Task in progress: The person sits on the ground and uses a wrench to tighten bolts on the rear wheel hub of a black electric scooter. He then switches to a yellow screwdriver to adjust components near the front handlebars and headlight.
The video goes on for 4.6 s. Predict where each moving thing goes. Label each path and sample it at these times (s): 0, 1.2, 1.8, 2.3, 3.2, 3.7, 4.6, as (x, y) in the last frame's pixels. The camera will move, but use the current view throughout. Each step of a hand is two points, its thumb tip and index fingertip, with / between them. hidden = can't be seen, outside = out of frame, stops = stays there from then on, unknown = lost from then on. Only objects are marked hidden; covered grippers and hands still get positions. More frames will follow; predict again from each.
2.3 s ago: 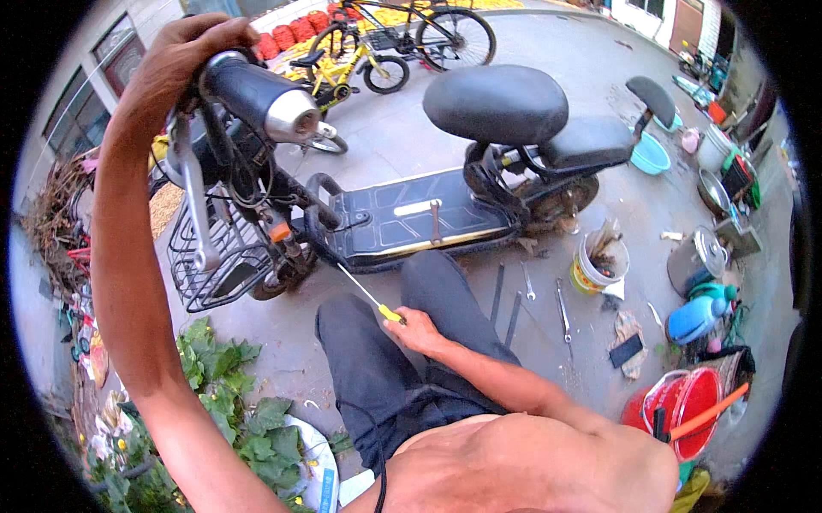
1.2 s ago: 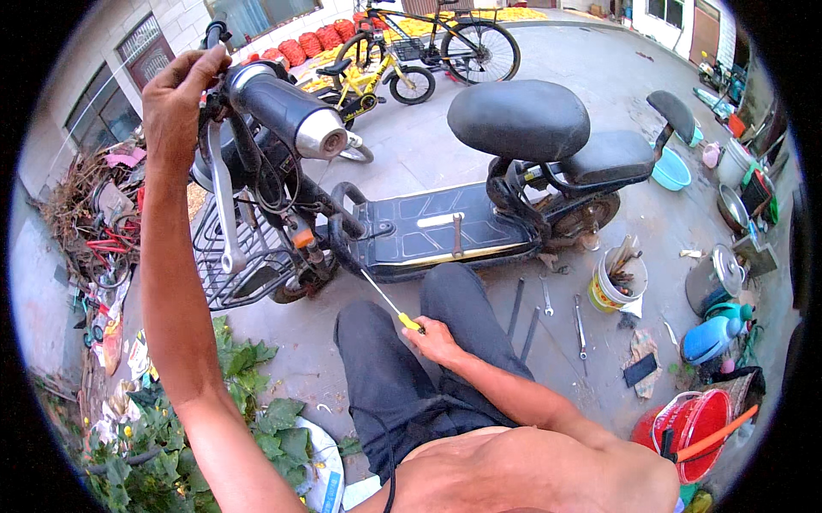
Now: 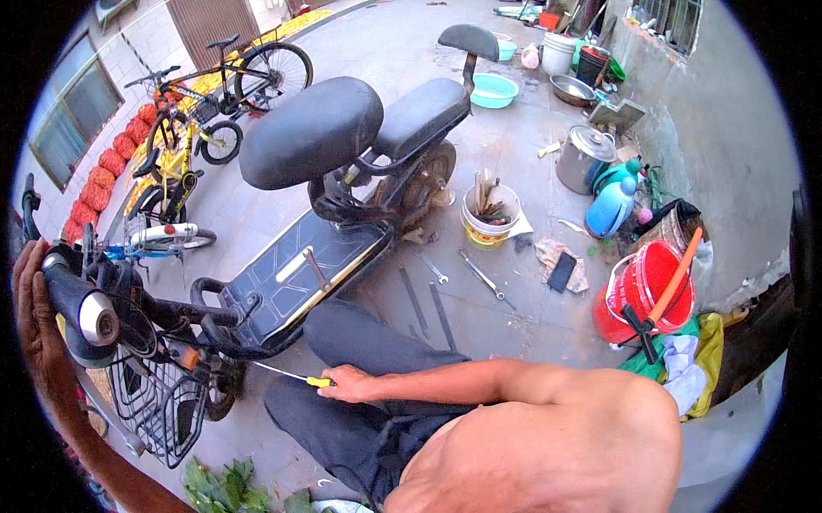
left hand: (36, 266)/(37, 235) (49, 233)/(50, 186) (38, 166)/(45, 199) (36, 263)/(41, 250) (42, 260)/(49, 240) (43, 221)/(52, 229) (45, 217)/(46, 200)

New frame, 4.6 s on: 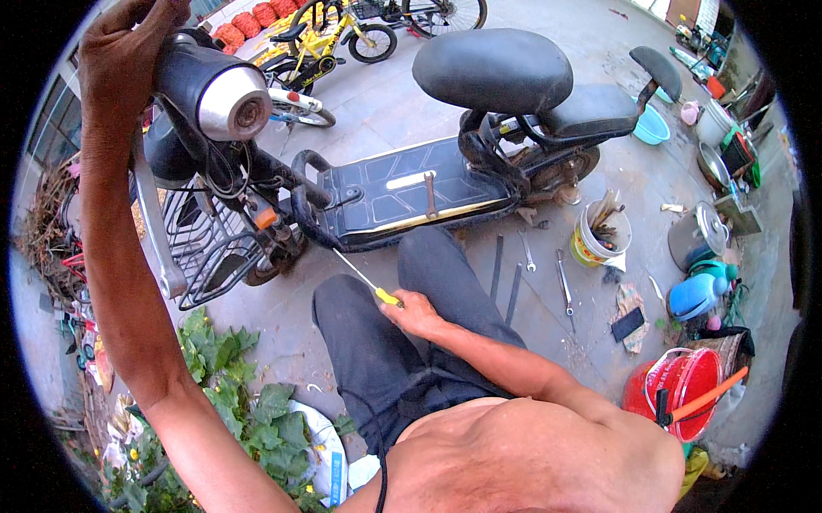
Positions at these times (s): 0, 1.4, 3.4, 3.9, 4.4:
yellow-handled screwdriver: (376, 290) (377, 293) (456, 181) (468, 176) (468, 176)
left hand: (181, 9)/outside (137, 176)/(106, 155) unknown
right hand: (383, 306)/(390, 304) (375, 310)/(383, 306) (451, 198)/(460, 193) (472, 220)/(480, 210) (445, 294)/(457, 275)

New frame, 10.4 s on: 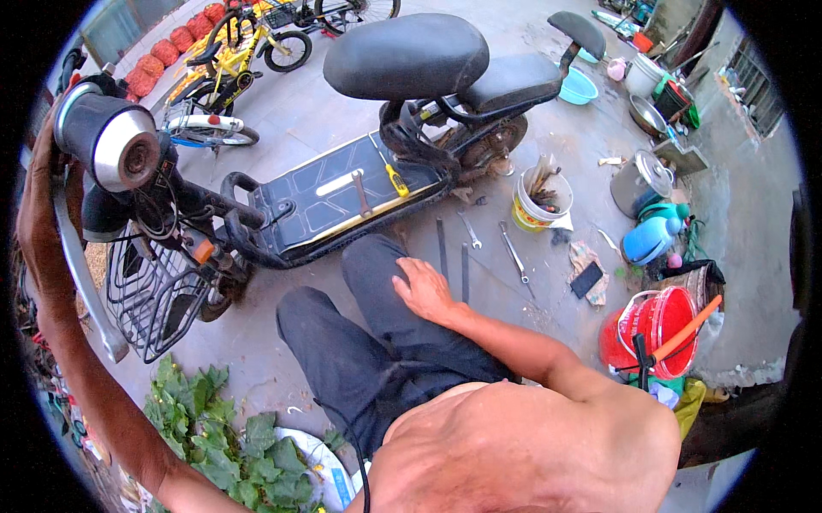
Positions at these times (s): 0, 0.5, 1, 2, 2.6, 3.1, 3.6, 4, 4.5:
right hand: (399, 280)/(405, 260) (401, 278)/(407, 259) (401, 278)/(406, 258) (129, 243)/(107, 124) (104, 212)/(106, 141) (126, 210)/(136, 170) unknown

